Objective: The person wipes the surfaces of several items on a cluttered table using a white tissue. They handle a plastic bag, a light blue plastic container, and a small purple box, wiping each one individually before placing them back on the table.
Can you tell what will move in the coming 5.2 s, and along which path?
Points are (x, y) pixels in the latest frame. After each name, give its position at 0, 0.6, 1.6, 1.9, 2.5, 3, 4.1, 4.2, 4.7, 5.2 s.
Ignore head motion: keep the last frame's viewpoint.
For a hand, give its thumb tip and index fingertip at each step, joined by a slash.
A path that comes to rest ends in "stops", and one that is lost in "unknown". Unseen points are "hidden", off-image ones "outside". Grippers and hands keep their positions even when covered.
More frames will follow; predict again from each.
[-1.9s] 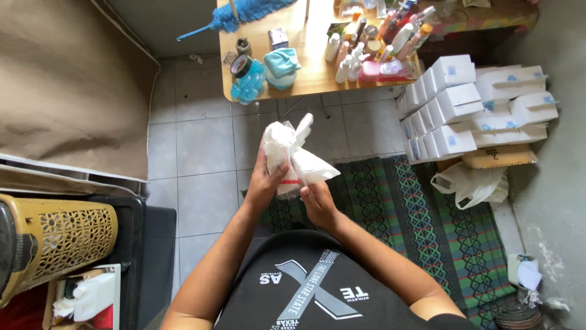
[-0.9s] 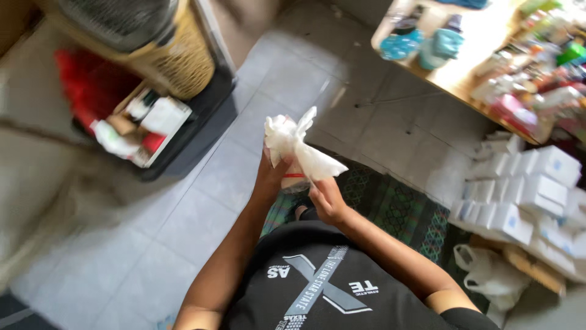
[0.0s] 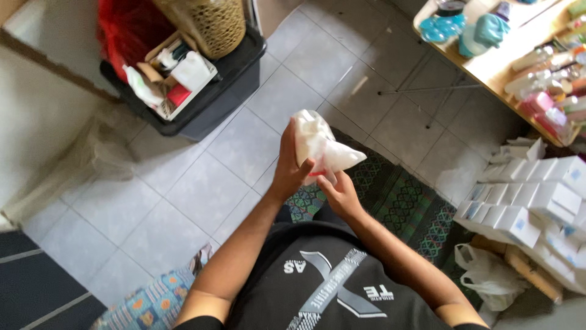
white plastic bag with red print: (311, 147) (394, 151) (471, 133) (488, 123) (470, 109) (454, 72) (425, 24) (425, 32) (472, 3) outside
white tissue: (341, 157) (428, 158) (516, 136) (476, 157) (470, 144) (455, 104) (423, 56) (450, 52) (485, 28) (555, 15)
left hand: (312, 161)/(292, 119) (390, 140)/(396, 132) (471, 131)/(469, 121) (477, 125)/(478, 119) (464, 118)/(463, 108) (450, 82)/(451, 71) (416, 31)/(419, 24) (419, 29)/(421, 20) outside outside
right hand: (320, 179)/(319, 168) (417, 163)/(408, 155) (486, 170)/(509, 139) (470, 171)/(491, 142) (464, 164)/(477, 134) (436, 132)/(456, 99) (409, 83)/(431, 46) (426, 76)/(448, 42) (472, 48)/(492, 17) (540, 15)/(532, 14)

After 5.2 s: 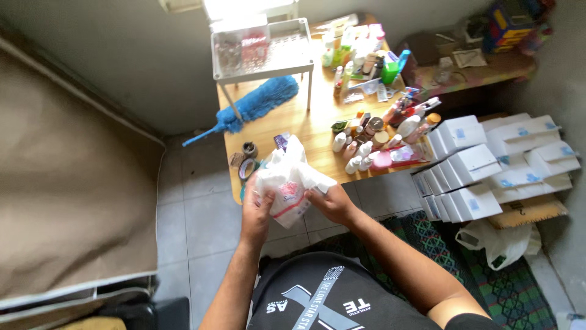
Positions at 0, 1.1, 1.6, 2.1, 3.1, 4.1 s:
white plastic bag with red print: (284, 190) (257, 162) (245, 158) (243, 161) (245, 167) (243, 175)
white tissue: (314, 178) (264, 180) (248, 182) (222, 205) (250, 198) (261, 204)
left hand: (273, 191)/(264, 171) (253, 171)/(257, 165) (237, 166)/(245, 162) (224, 164)/(230, 155) (233, 168)/(238, 160) (228, 169)/(236, 163)
right hand: (306, 193)/(301, 184) (251, 201)/(264, 173) (246, 205)/(245, 176) (235, 208)/(228, 191) (244, 205)/(249, 180) (259, 205)/(257, 184)

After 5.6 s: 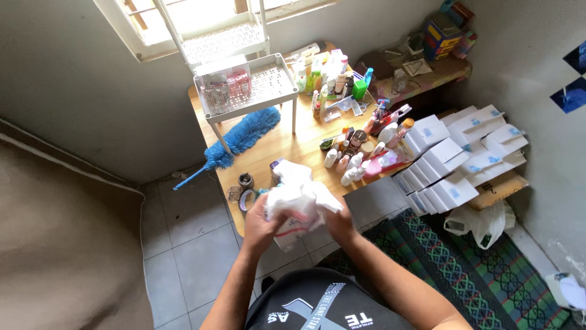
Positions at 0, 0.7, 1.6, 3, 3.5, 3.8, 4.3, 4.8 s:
white plastic bag with red print: (290, 215) (304, 223) (304, 209) (256, 204) (239, 188) (239, 187) stops
white tissue: (320, 195) (319, 198) (329, 191) (309, 193) (237, 243) (232, 241) (240, 239) (228, 238)
left hand: (289, 212)/(283, 193) (295, 216)/(266, 201) (321, 221)/(306, 203) (244, 212)/(250, 200) (226, 203)/(231, 195) (225, 203)/(231, 197) stops
right hand: (319, 201)/(313, 197) (315, 211)/(308, 204) (333, 206)/(314, 198) (298, 198)/(298, 188) (243, 248)/(231, 222) (245, 249)/(229, 226) (256, 246)/(237, 226) (236, 245)/(225, 226)

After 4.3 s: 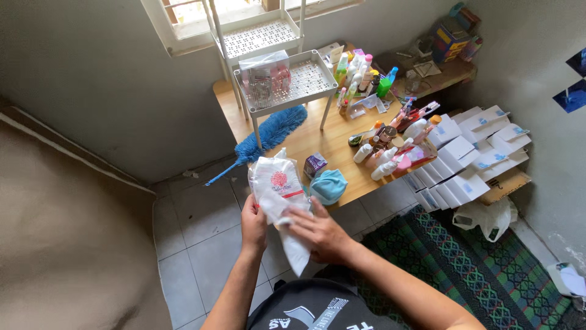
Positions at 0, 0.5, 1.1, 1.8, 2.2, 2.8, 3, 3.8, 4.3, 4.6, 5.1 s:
white plastic bag with red print: (277, 182) (276, 181) (271, 175) (265, 178) (270, 184) (278, 190) (272, 185) (265, 187) (261, 189) (261, 185) (259, 184)
white tissue: (290, 234) (279, 233) (285, 222) (280, 225) (318, 194) (309, 190) (277, 219) (318, 184) (301, 177) (265, 215) (290, 189)
left hand: (266, 197)/(267, 189) (268, 197)/(266, 192) (268, 194)/(268, 190) (268, 199)/(264, 188) (271, 202)/(265, 188) (278, 208)/(273, 191) (273, 203)/(268, 192) (265, 203)/(260, 190) (262, 206)/(256, 192) (261, 205)/(255, 188) (257, 202)/(253, 184)
right hand: (305, 240)/(288, 220) (287, 240)/(277, 220) (290, 232)/(280, 216) (288, 234)/(277, 220) (318, 200)/(316, 186) (302, 199)/(306, 192) (288, 243)/(274, 236) (315, 196)/(316, 182) (304, 192)/(304, 184) (272, 228)/(266, 217) (292, 202)/(288, 192)

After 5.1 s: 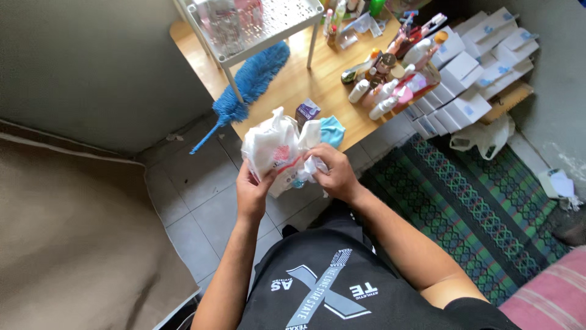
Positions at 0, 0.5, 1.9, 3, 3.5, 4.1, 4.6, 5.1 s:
white plastic bag with red print: (275, 152) (267, 132) outside outside outside hidden hidden hidden
white tissue: (312, 153) (355, 113) (333, 109) stops
light blue cloth: (331, 131) (331, 131) (331, 131) (331, 131) (331, 131) (331, 131) (334, 145) (330, 149)
round light blue plastic container: hidden (325, 151) (325, 151) (325, 151) (325, 151) (325, 151) (325, 150) (318, 162)
left hand: (275, 171)/(266, 153) (268, 151)/(255, 133) (249, 35)/(232, 15) (232, 53)/(198, 28) (219, 58)/(195, 43) (285, 118)/(280, 105) (304, 147)/(302, 136) (284, 168)/(280, 158)
right hand: (314, 166)/(308, 156) (361, 113)/(362, 106) outside outside (333, 6)/outside (326, 104)/(321, 94) (341, 155)/(341, 127) (338, 152)/(335, 136)

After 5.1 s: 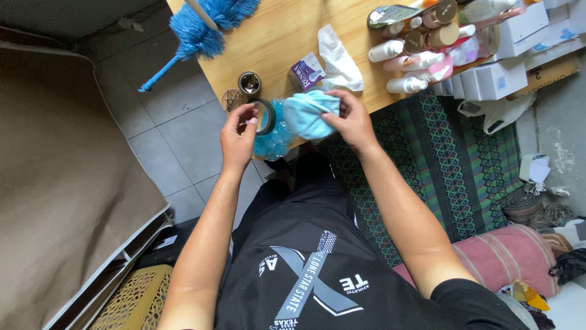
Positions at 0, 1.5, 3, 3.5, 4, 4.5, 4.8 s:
white tissue: (338, 60) (338, 60) (310, 108) (311, 102) (301, 108) (320, 94) (295, 111)
light blue cloth: (313, 114) (261, 107) (261, 107) (261, 107) hidden hidden hidden
round light blue plastic container: (300, 115) (328, 112) (305, 124) (297, 129) (280, 134) (280, 124) (296, 127)
left hand: (255, 120)/(253, 106) (308, 128)/(298, 98) (292, 116)/(302, 88) (291, 130)/(282, 86) (272, 136)/(261, 92) (265, 127)/(252, 89) (277, 138)/(257, 93)
right hand: (324, 117)/(326, 95) (313, 138)/(347, 98) (315, 117)/(310, 98) (302, 136)/(291, 121) (317, 130)/(306, 97) (299, 161)/(284, 142) (292, 174)/(265, 162)

